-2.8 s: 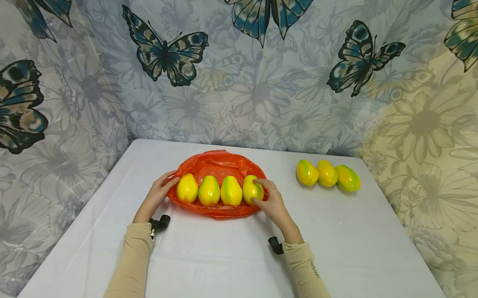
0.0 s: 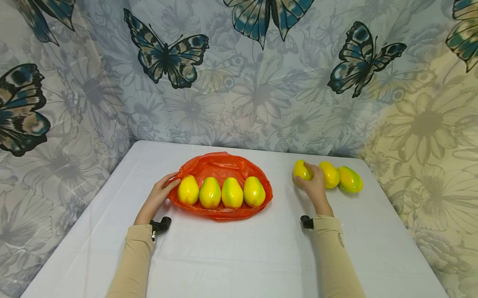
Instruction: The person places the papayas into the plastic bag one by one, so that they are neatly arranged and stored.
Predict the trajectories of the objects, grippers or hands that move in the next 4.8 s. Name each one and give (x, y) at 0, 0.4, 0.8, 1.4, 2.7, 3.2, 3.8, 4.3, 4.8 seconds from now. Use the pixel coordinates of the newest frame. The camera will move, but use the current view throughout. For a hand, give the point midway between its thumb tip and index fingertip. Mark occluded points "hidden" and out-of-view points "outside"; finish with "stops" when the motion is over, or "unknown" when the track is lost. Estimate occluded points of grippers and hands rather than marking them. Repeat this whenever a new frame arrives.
yellow papaya with green streak: (303, 173) (301, 173) (296, 173) (287, 170) (261, 164) (253, 162) (241, 162) (229, 164) (220, 166)
right hand: (309, 170) (308, 172) (304, 171) (293, 169) (267, 163) (260, 161) (247, 161) (236, 162) (226, 163)

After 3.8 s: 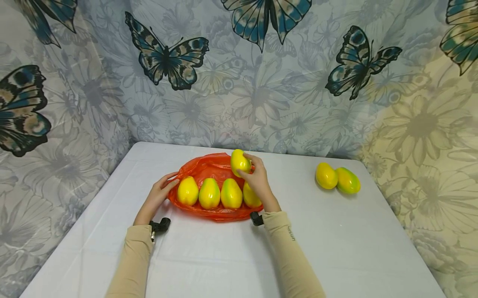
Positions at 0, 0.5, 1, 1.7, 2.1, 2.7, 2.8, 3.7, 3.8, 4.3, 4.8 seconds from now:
yellow papaya with green streak: (240, 163) (229, 165) (220, 166) (209, 167) (205, 167) (202, 166) (202, 167) (202, 173) stops
right hand: (247, 162) (235, 163) (225, 164) (214, 164) (211, 164) (207, 164) (207, 165) (207, 170) (207, 170) (209, 167) (223, 162)

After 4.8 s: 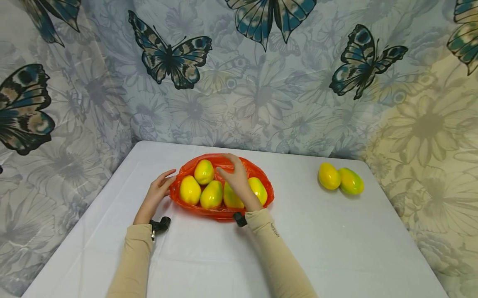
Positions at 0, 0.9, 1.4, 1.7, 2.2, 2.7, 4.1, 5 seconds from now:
right hand: (226, 161) (265, 160) (273, 161) (282, 163) (296, 164) (315, 164) (332, 169) (328, 173)

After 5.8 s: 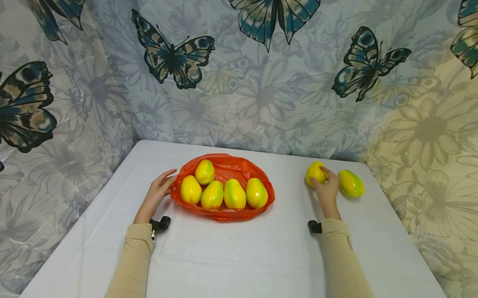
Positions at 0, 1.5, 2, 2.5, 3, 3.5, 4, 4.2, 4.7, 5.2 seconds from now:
yellow papaya: (317, 175) (276, 158) (260, 157) (247, 159) (237, 161) (229, 165) (225, 167) (225, 167) (224, 169) (224, 172)
right hand: (324, 173) (284, 158) (267, 156) (254, 157) (244, 160) (235, 163) (231, 165) stops

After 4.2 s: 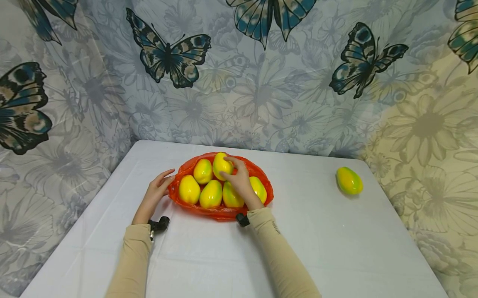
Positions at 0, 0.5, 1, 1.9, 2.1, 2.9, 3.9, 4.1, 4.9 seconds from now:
right hand: (228, 165) (228, 165) (228, 168) (235, 166) (239, 165) (264, 163) (302, 169) (311, 169) (352, 171)

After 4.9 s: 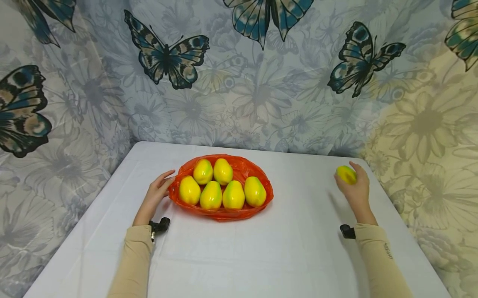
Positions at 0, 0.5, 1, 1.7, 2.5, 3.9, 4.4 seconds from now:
green and yellow papaya: (348, 176) (348, 178) (348, 178) (346, 175) (313, 165) (269, 160) (259, 159)
right hand: (352, 169) (359, 176) (360, 179) (358, 177) (324, 167) (277, 160) (268, 160)

